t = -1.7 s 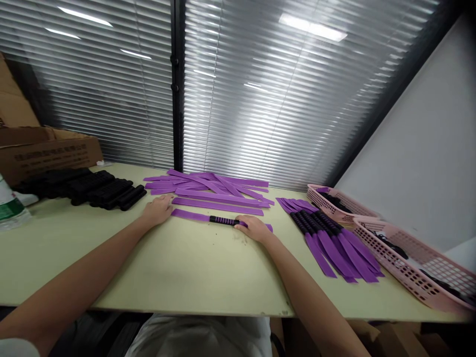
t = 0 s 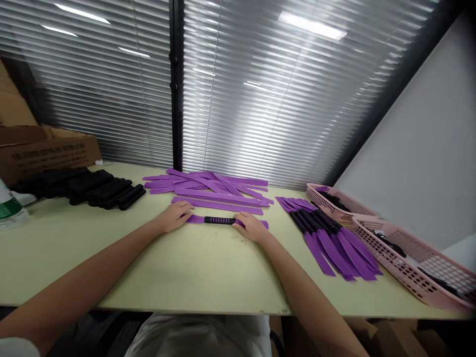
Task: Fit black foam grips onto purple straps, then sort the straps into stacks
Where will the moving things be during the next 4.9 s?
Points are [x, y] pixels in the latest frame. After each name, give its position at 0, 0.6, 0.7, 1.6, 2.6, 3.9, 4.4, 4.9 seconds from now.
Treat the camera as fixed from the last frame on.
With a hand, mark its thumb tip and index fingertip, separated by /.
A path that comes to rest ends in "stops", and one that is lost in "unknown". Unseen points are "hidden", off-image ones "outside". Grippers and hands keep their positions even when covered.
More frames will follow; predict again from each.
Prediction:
purple strap with black foam grip: [220, 220] [220, 220] [221, 220] [222, 221] [221, 218] [323, 225] [320, 225] [308, 220]
left hand: [191, 213]/[195, 210] [190, 210]/[192, 205] [186, 202]/[187, 201] [176, 208]/[181, 203] [210, 221]/[210, 219] unknown
right hand: [234, 224]/[233, 221] [235, 224]/[233, 219] [242, 216]/[240, 212] [238, 222]/[238, 217] [233, 222]/[231, 215] [325, 224]/[332, 228] [325, 223]/[332, 228] [303, 211]/[310, 207]

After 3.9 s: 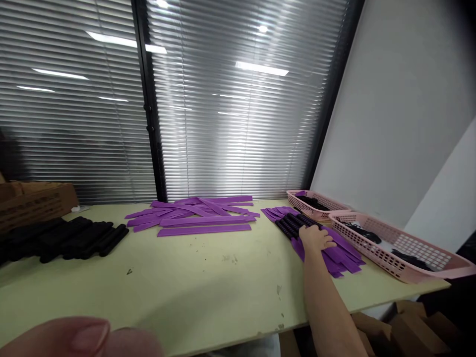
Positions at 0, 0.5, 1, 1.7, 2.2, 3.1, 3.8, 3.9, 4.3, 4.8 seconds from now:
purple strap with black foam grip: [306, 228] [304, 229] [292, 226] hidden hidden hidden hidden hidden hidden hidden
right hand: [306, 227]/[314, 229] [307, 226]/[315, 229] [285, 219]/[290, 214] [248, 225]/[252, 225] [246, 228]/[248, 228] [250, 226]/[249, 225] [251, 227]/[247, 222] [251, 227]/[247, 222] [251, 227]/[247, 222] [251, 227]/[249, 226]

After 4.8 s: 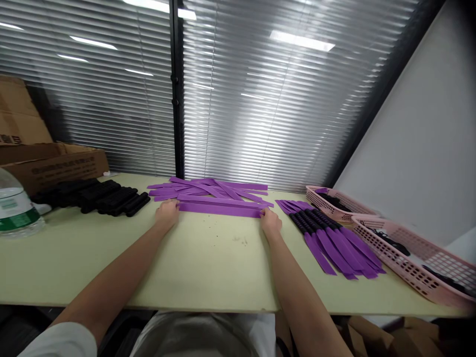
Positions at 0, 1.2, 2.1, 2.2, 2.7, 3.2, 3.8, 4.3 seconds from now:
flat purple strap: [220, 210] [214, 218] [214, 219] [214, 218] [208, 222] [213, 223] [213, 223] [217, 225]
black foam grip: [139, 205] [139, 205] [142, 205] [142, 204] [152, 196] [215, 210] [225, 208] [210, 221]
left hand: [177, 206]/[179, 204] [166, 205]/[161, 200] [155, 209]/[152, 204] [156, 209]/[151, 205] [158, 205]/[160, 199] [204, 214]/[210, 213] [201, 214]/[204, 202] [204, 220]/[210, 209]
right hand: [264, 215]/[261, 214] [251, 213]/[260, 204] [248, 214]/[260, 206] [248, 216]/[259, 206] [243, 219]/[256, 205] [228, 217]/[227, 202] [226, 212]/[230, 208] [210, 226]/[213, 218]

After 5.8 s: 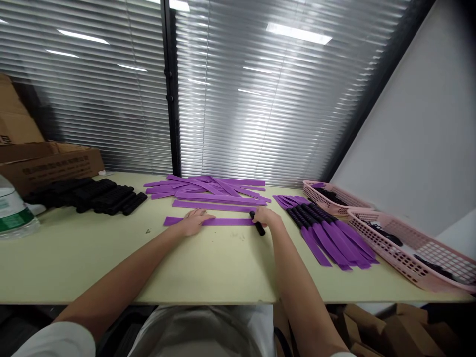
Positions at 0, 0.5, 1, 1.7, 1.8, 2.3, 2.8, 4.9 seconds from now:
black foam grip: hidden hidden hidden [232, 222] [235, 222] [263, 219] stops
left hand: [200, 223]/[213, 217] [201, 223]/[214, 217] [200, 226]/[218, 215] [222, 232]/[228, 224] stops

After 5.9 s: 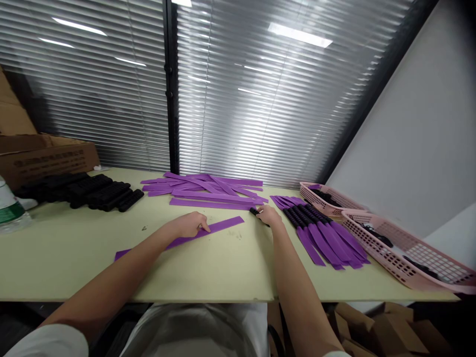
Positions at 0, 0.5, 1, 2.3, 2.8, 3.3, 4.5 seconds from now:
flat purple strap: [195, 233] [197, 236] [193, 247] [226, 252] [219, 227] [233, 226] [230, 222]
black foam grip: [259, 215] [258, 214] [258, 214] [258, 214] [261, 210] [222, 226] hidden
left hand: [196, 229]/[212, 234] [197, 231]/[206, 233] [197, 235]/[203, 233] [193, 243]/[178, 236] [201, 228]/[187, 232] [220, 225]/[207, 232] [206, 211]/[205, 200]
right hand: [258, 216]/[257, 211] [257, 216]/[256, 211] [258, 216]/[257, 212] [258, 216]/[256, 212] [260, 212]/[259, 208] [219, 223]/[221, 218] [223, 216]/[218, 213]

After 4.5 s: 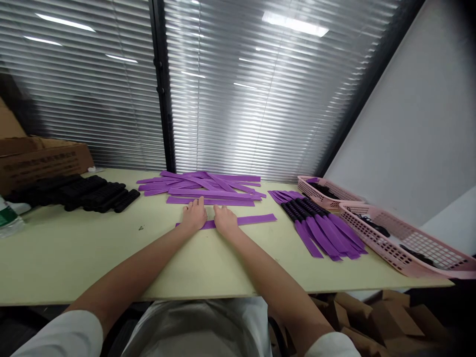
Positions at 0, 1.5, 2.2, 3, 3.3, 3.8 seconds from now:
black foam grip: hidden [221, 217] [255, 209] [262, 211] [231, 213] [263, 217]
left hand: [204, 209]/[202, 198] [205, 207]/[206, 203] [190, 205]/[191, 198] [194, 200]/[197, 199] [212, 222]/[215, 225] [215, 222]/[216, 226]
right hand: [220, 214]/[216, 211] [218, 215]/[218, 213] [254, 207]/[251, 205] [259, 201]/[260, 199] [226, 211]/[225, 209] [256, 212]/[257, 207]

